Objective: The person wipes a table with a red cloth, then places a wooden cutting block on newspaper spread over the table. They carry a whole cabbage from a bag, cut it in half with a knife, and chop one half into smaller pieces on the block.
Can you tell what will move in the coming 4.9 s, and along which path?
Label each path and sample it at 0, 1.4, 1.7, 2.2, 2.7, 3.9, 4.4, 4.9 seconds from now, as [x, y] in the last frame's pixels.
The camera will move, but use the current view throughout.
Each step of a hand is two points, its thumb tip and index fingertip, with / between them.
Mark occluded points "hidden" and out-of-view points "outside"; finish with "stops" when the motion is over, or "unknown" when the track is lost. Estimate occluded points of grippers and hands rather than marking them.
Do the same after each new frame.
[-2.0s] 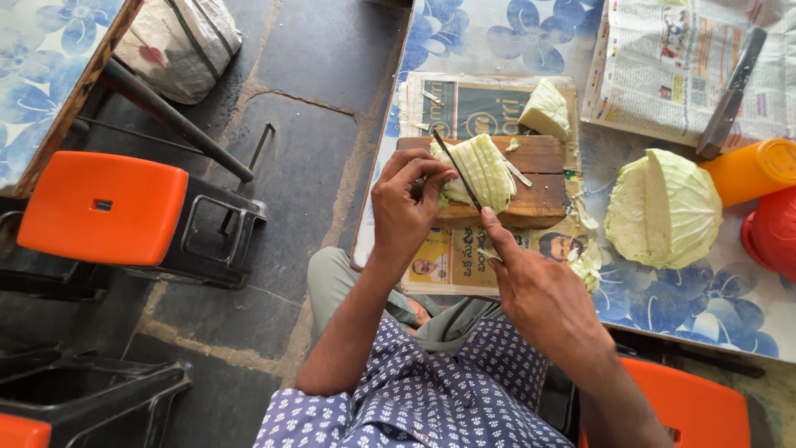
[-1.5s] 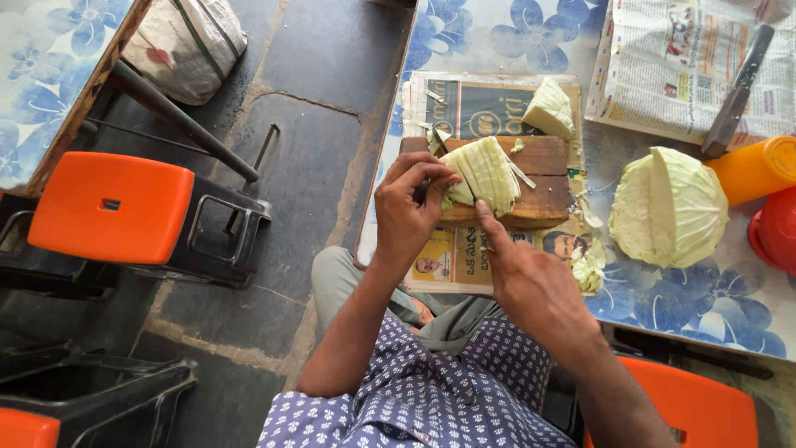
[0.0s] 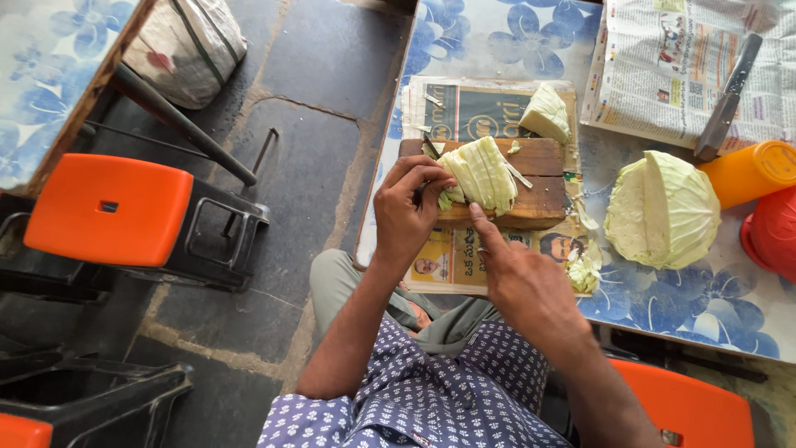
long black knife: [460, 190] [457, 191] [463, 194] [465, 206] [457, 195] [564, 211] [576, 210] [571, 152]
left hand: [446, 179]/[445, 174] [436, 181]/[440, 178] [436, 182]/[438, 178] [434, 182]/[435, 178] [433, 179]/[435, 175] [524, 183]/[488, 114] [480, 206]/[505, 117] [486, 197]/[473, 111]
right hand: [484, 260]/[478, 203] [483, 258]/[473, 206] [492, 268]/[486, 209] [493, 281]/[484, 225] [488, 262]/[475, 205] [562, 274]/[579, 228] [564, 277]/[585, 236] [533, 225]/[580, 179]

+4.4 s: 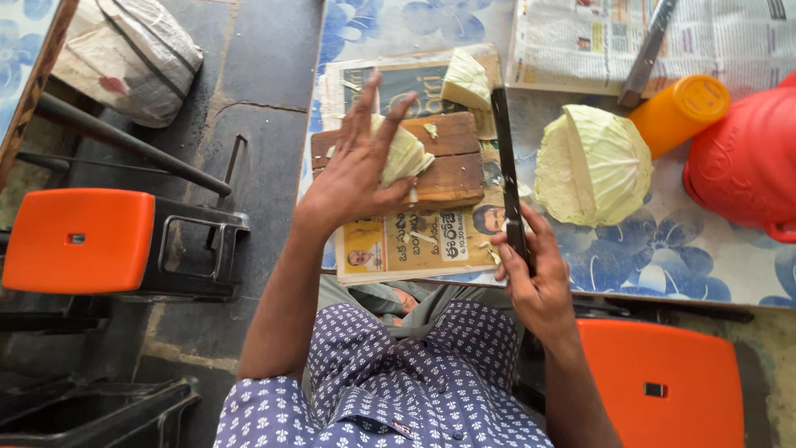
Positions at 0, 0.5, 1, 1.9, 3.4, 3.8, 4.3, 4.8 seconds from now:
long black knife: [509, 178] [495, 118] [480, 90] [447, 199] [442, 190] [431, 172] [434, 175] [431, 195]
wooden cutting block: [400, 165] [398, 160] [387, 143] stops
left hand: [413, 187]/[414, 93] [416, 178]/[383, 91] [405, 174]/[381, 90] [394, 187]/[368, 103] [390, 176]/[378, 119] [391, 178]/[380, 122] [393, 180]/[377, 118] [379, 184]/[375, 123]
right hand: [505, 248]/[522, 203] [472, 198]/[506, 145] [460, 166]/[491, 108] [458, 267]/[470, 253] [456, 262]/[474, 249] [449, 244]/[474, 243] [456, 243]/[474, 225] [443, 267]/[460, 243]

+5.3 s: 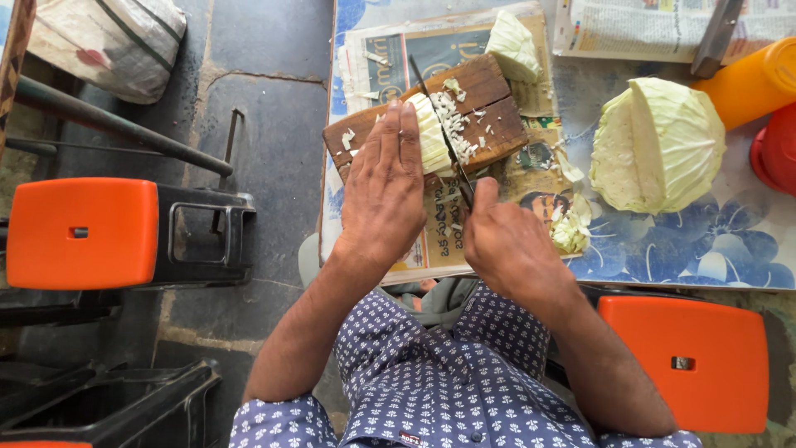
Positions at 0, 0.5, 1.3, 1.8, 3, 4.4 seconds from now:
long black knife: [450, 147] [458, 175] [447, 150] [480, 174] [451, 143] [462, 175]
right hand: [471, 215]/[488, 201] [472, 247]/[491, 233] [468, 228]/[490, 214] [499, 253]/[508, 195] [469, 215]/[465, 158] [486, 262]/[487, 204]

